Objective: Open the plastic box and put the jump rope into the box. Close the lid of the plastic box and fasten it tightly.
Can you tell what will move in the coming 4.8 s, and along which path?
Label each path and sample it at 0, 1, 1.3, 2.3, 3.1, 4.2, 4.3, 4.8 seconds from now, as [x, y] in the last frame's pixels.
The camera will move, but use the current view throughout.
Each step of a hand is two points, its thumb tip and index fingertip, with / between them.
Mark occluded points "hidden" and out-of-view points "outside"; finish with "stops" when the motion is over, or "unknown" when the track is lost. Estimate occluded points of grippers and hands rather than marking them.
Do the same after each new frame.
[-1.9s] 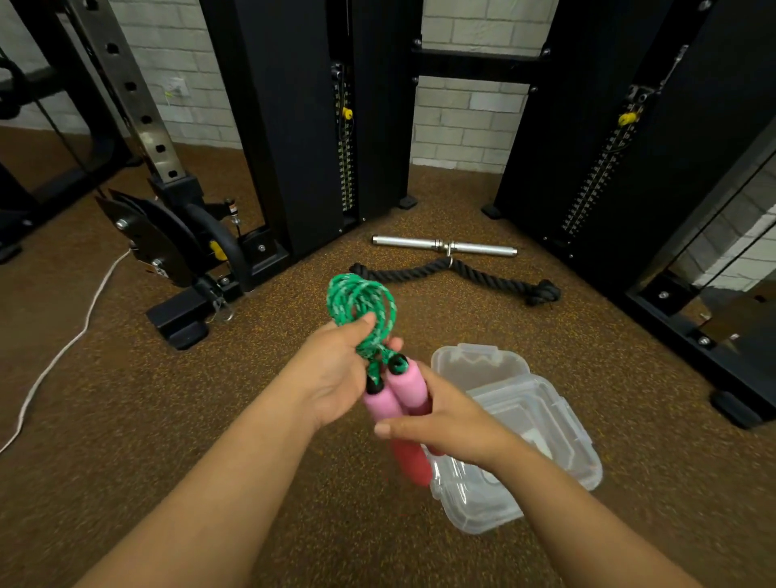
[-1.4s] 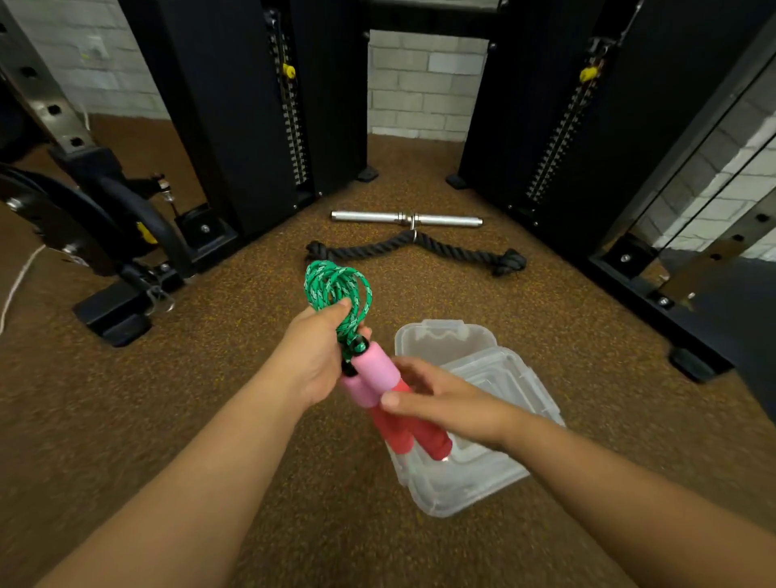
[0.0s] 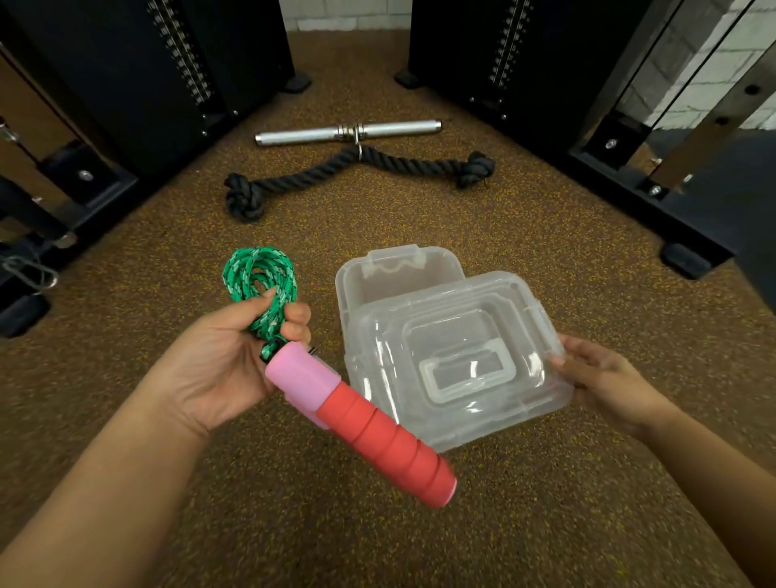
green jump rope with pink and red handles: [318, 382] [404, 356] [406, 350] [422, 280] [409, 345] [413, 348] [418, 359] [415, 348]
clear plastic lid with white handle: [458, 360] [544, 356] [531, 361] [534, 348] stops
left hand: [282, 299]/[285, 295] [380, 278]/[383, 281] [376, 279]/[386, 282] [414, 221]/[421, 222] [405, 302]/[401, 318] [413, 337]/[417, 330] [415, 327]/[414, 315] [561, 374]/[569, 355]
right hand: [550, 360]/[539, 341] [564, 423]/[558, 421] [551, 424]/[557, 439] [404, 323]/[420, 304] [403, 356]/[431, 322] [409, 364]/[407, 349] [423, 337]/[409, 320] [574, 351]/[567, 334]

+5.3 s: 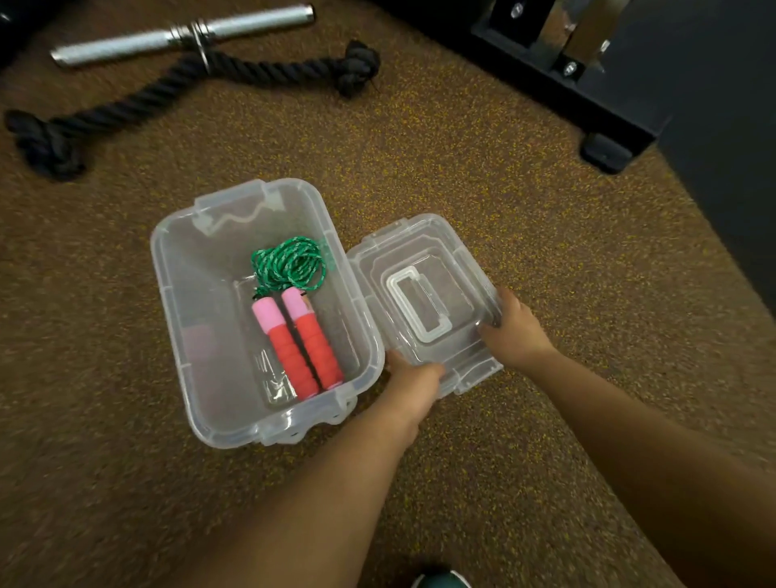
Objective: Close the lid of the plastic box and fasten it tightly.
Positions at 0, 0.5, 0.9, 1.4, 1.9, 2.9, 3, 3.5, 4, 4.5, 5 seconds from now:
clear plastic lid with white handle: [424, 303] [498, 183] [224, 274] [244, 311] [238, 308] [245, 313] [243, 314] [223, 307] [279, 283] [285, 309] [278, 308]
clear plastic box: [267, 313] [267, 313] [267, 313] [267, 313] [267, 313] [267, 313] [267, 313] [267, 313] [290, 297] [296, 317] [291, 318]
left hand: [452, 370]/[410, 346] [482, 272]/[459, 238] [184, 358]/[170, 324] [215, 388]/[214, 360] [254, 396]/[225, 325] [284, 431]/[266, 344] [283, 428]/[265, 346] [276, 401]/[242, 318] [221, 201]/[189, 169] [253, 211]/[208, 178] [276, 230]/[200, 162]
right hand: [480, 325]/[500, 293] [607, 197]/[585, 198] [327, 287]/[328, 272] [347, 329]/[329, 309] [350, 329]/[356, 321] [329, 431]/[314, 359] [326, 432]/[311, 374] [295, 354]/[292, 340] [254, 175]/[259, 159] [241, 174]/[285, 183] [247, 207]/[256, 183]

